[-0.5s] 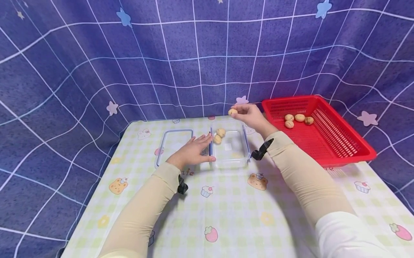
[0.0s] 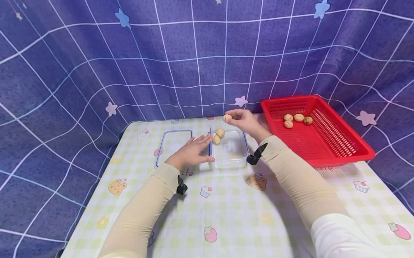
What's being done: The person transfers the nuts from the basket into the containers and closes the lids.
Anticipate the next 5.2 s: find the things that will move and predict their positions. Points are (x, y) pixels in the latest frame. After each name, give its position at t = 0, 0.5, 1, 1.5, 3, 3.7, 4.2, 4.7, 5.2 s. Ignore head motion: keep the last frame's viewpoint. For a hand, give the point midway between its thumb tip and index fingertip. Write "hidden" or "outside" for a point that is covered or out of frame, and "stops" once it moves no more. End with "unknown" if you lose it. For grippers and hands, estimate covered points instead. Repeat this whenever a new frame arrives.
pale tan walnut: (227, 118) (226, 122) (225, 125) (225, 126) (238, 156) stops
right hand: (222, 118) (220, 122) (220, 125) (220, 126) (227, 109) (252, 96) (270, 97) (279, 99) (284, 107)

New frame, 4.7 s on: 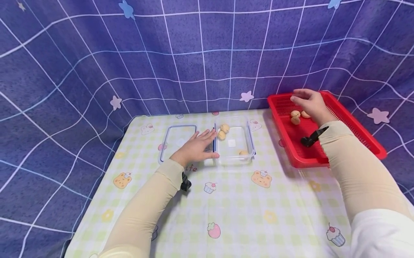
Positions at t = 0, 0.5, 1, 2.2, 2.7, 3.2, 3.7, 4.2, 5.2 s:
pale tan walnut: (296, 120) (296, 120) (296, 120) (296, 121) (295, 122) (296, 120) (294, 114) (291, 109) (277, 107)
right hand: (287, 95) (292, 103) (293, 109) (290, 119) (288, 122) (288, 121) (287, 114) (285, 110) (269, 106)

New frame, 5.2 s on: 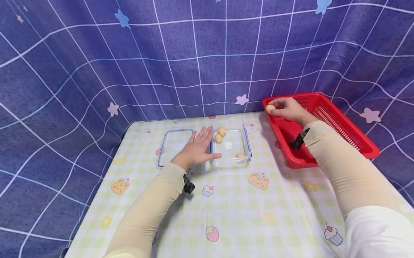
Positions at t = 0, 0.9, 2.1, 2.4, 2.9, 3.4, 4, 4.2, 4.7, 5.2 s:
pale tan walnut: (270, 109) (258, 109) (235, 117) (232, 120) (227, 126) (226, 128) (233, 148) stops
right hand: (264, 109) (253, 108) (230, 116) (226, 120) (223, 124) (221, 127) (222, 123) (225, 118) (245, 102) (265, 93)

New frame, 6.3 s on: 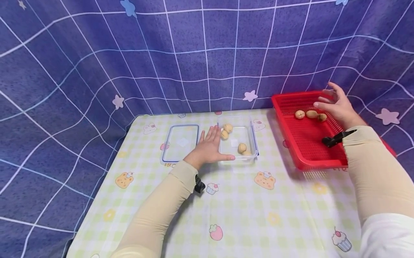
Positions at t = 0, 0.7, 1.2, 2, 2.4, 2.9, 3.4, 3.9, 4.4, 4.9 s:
darker brown walnut: (322, 118) (322, 118) (322, 118) (319, 120) (319, 120) (319, 117) (316, 112) (307, 110) (298, 106) (285, 102)
right hand: (317, 93) (318, 99) (318, 103) (311, 118) (311, 120) (311, 116) (308, 111) (301, 109) (291, 105) (278, 101)

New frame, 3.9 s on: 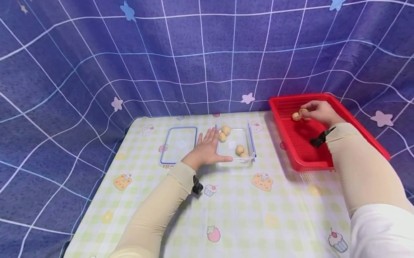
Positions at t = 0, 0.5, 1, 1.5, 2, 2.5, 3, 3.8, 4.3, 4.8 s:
darker brown walnut: (303, 113) (294, 108) (281, 104) (269, 103) (258, 103) (249, 103) (242, 136) stops
right hand: (297, 111) (287, 107) (275, 103) (262, 103) (251, 104) (242, 104) (243, 98) (272, 87) (287, 92) (293, 102)

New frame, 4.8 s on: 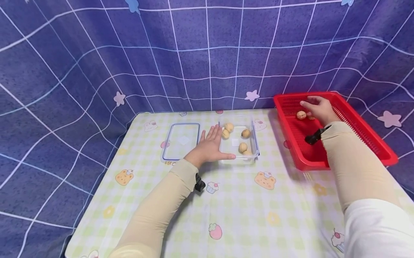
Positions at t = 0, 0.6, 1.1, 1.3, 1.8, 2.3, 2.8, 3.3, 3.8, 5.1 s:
tan walnut with dark marks: (301, 115) (301, 116) (299, 116) (298, 116) (298, 113) (300, 109) (299, 105) (297, 104) (291, 101) (268, 102)
right hand: (299, 101) (296, 109) (294, 115) (294, 117) (294, 115) (295, 109) (294, 106) (292, 103) (286, 101) (263, 101)

